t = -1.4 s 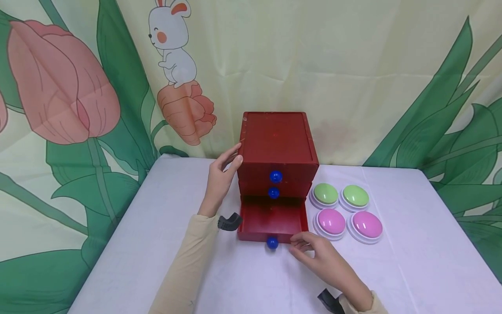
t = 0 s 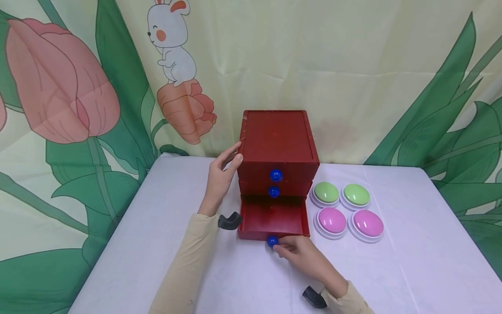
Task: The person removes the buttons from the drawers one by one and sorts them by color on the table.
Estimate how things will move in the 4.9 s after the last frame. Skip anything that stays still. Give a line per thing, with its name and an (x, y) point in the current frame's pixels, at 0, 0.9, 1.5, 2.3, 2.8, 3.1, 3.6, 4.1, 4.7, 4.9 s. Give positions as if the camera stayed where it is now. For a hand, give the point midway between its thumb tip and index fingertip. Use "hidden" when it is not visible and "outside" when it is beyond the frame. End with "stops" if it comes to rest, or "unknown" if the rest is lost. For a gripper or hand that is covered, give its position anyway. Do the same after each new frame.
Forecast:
red drawer with blue knob: (267, 234) (267, 234) (267, 232) (268, 226) (268, 220) (268, 219) (267, 213) (267, 208) (267, 203) (266, 202)
right hand: (275, 249) (274, 247) (275, 245) (276, 237) (276, 232) (276, 230) (275, 223) (275, 217) (276, 213) (275, 212)

